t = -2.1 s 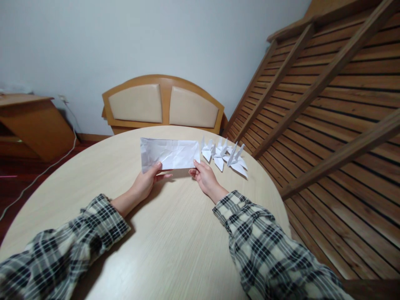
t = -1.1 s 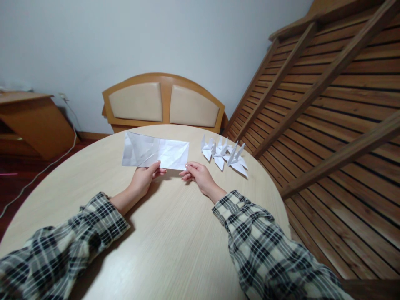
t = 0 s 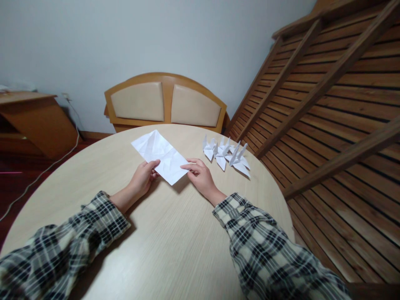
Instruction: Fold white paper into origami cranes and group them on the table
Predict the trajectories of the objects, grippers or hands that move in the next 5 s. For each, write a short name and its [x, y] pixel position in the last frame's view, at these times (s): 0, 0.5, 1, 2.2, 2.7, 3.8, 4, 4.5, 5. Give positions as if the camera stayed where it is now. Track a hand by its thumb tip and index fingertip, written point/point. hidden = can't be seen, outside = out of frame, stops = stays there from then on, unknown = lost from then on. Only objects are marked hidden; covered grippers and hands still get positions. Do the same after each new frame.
white origami paper sheet: [161, 156] [162, 153] [158, 150] [161, 153] [160, 153] [160, 155] [160, 155] [167, 163] [168, 163]
left hand: [162, 162]/[159, 164] [168, 164]/[165, 170] [166, 161]/[167, 168] [168, 162]/[169, 171] [168, 163]/[168, 169] [170, 167]/[169, 175] [171, 168]/[169, 177] [176, 175]/[172, 180] [177, 175]/[169, 187]
right hand: [189, 172]/[180, 168] [191, 170]/[183, 165] [191, 163]/[188, 162] [192, 162]/[191, 161] [191, 162]/[191, 162] [193, 159]/[194, 158] [189, 160]/[190, 161] [177, 173]/[176, 173] [176, 171]/[180, 186]

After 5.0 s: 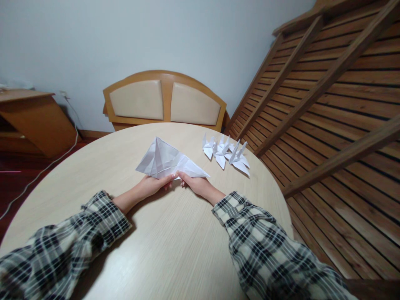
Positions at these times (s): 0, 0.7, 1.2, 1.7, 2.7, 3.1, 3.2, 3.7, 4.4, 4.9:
white origami paper sheet: [168, 163] [168, 160] [168, 160] [168, 159] [171, 153] [177, 156] [179, 158] [173, 163] [164, 160] [168, 162]
left hand: [177, 175]/[169, 186] [178, 174]/[168, 184] [176, 173]/[168, 182] [175, 172]/[167, 182] [174, 169]/[171, 179] [160, 157]/[152, 147] [162, 159]/[156, 147] [168, 174]/[178, 159] [155, 154]/[159, 155] [162, 162]/[163, 158]
right hand: [177, 171]/[181, 185] [181, 164]/[183, 180] [193, 157]/[189, 174] [200, 153]/[194, 171] [207, 151]/[201, 167] [207, 151]/[200, 166] [205, 151]/[200, 166] [191, 156]/[188, 171] [193, 157]/[187, 168] [187, 168]/[188, 159]

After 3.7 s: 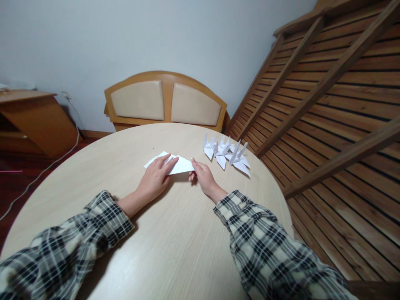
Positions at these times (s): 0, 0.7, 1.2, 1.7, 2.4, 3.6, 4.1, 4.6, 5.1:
white origami paper sheet: [174, 164] [165, 161] [169, 163] [171, 164] [168, 162] [169, 159] [167, 158] [170, 160] [172, 161]
left hand: [169, 175]/[179, 159] [156, 155]/[160, 156] [163, 163]/[164, 159] [166, 166]/[167, 161] [170, 168]/[171, 160] [168, 159]/[174, 162] [173, 166]/[175, 164] [174, 168]/[175, 168] [175, 170]/[173, 176]
right hand: [192, 157]/[189, 172] [194, 158]/[188, 169] [188, 169]/[189, 160] [188, 171]/[186, 155] [188, 172]/[182, 168] [186, 164]/[191, 166] [186, 165]/[190, 163] [181, 170]/[185, 172] [181, 169]/[187, 174]

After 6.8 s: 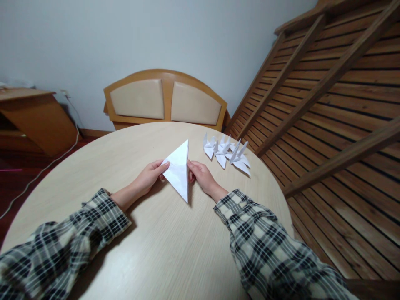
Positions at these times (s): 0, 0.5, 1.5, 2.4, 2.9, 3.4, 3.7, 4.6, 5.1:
white origami paper sheet: [177, 170] [179, 172] [187, 166] [184, 163] [176, 170] [174, 168] [175, 169] [181, 168] [180, 168]
left hand: [171, 164]/[171, 170] [174, 166]/[173, 171] [177, 169]/[176, 156] [181, 174]/[179, 153] [176, 170]/[179, 159] [175, 167]/[176, 161] [174, 164]/[177, 160] [174, 168]/[177, 165] [166, 161]/[170, 163]
right hand: [187, 160]/[188, 173] [184, 168]/[183, 170] [182, 172]/[179, 164] [183, 165]/[180, 155] [185, 169]/[180, 149] [189, 170]/[179, 151] [191, 169]/[180, 156] [194, 167]/[184, 161] [196, 170]/[184, 160]

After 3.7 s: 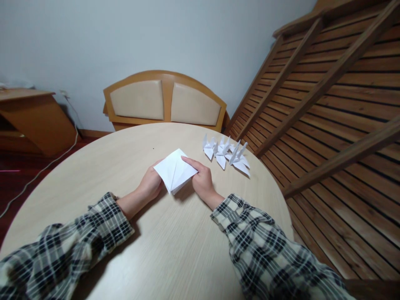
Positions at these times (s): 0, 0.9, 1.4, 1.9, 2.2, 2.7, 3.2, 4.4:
left hand: [174, 165]/[176, 162] [174, 170]/[177, 166] [165, 162]/[169, 165] [167, 165]/[172, 164] [164, 161]/[171, 165] [174, 167]/[175, 170] [171, 165]/[172, 169] [168, 162]/[169, 165]
right hand: [191, 170]/[180, 158] [194, 169]/[184, 162] [196, 171]/[184, 162] [196, 172]/[185, 163] [197, 173]/[187, 167] [195, 174]/[185, 170] [194, 171]/[185, 159] [191, 164]/[189, 156]

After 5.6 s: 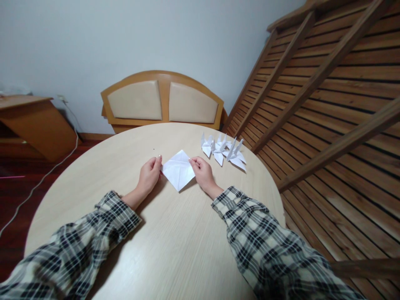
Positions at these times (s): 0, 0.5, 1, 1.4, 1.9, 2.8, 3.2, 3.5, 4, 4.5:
white origami paper sheet: [179, 170] [175, 184] [174, 186] [174, 184] [184, 174] [186, 179] stops
left hand: [162, 157]/[162, 169] [170, 163]/[171, 167] [169, 164]/[168, 169] [168, 164]/[170, 163] [182, 179]/[184, 167] [184, 190]/[188, 180] stops
right hand: [189, 160]/[188, 165] [180, 170]/[178, 173] [180, 171]/[181, 177] [181, 170]/[189, 179] [194, 163]/[196, 172] [199, 174]/[196, 175] [201, 177]/[195, 173] [201, 177]/[196, 178] stops

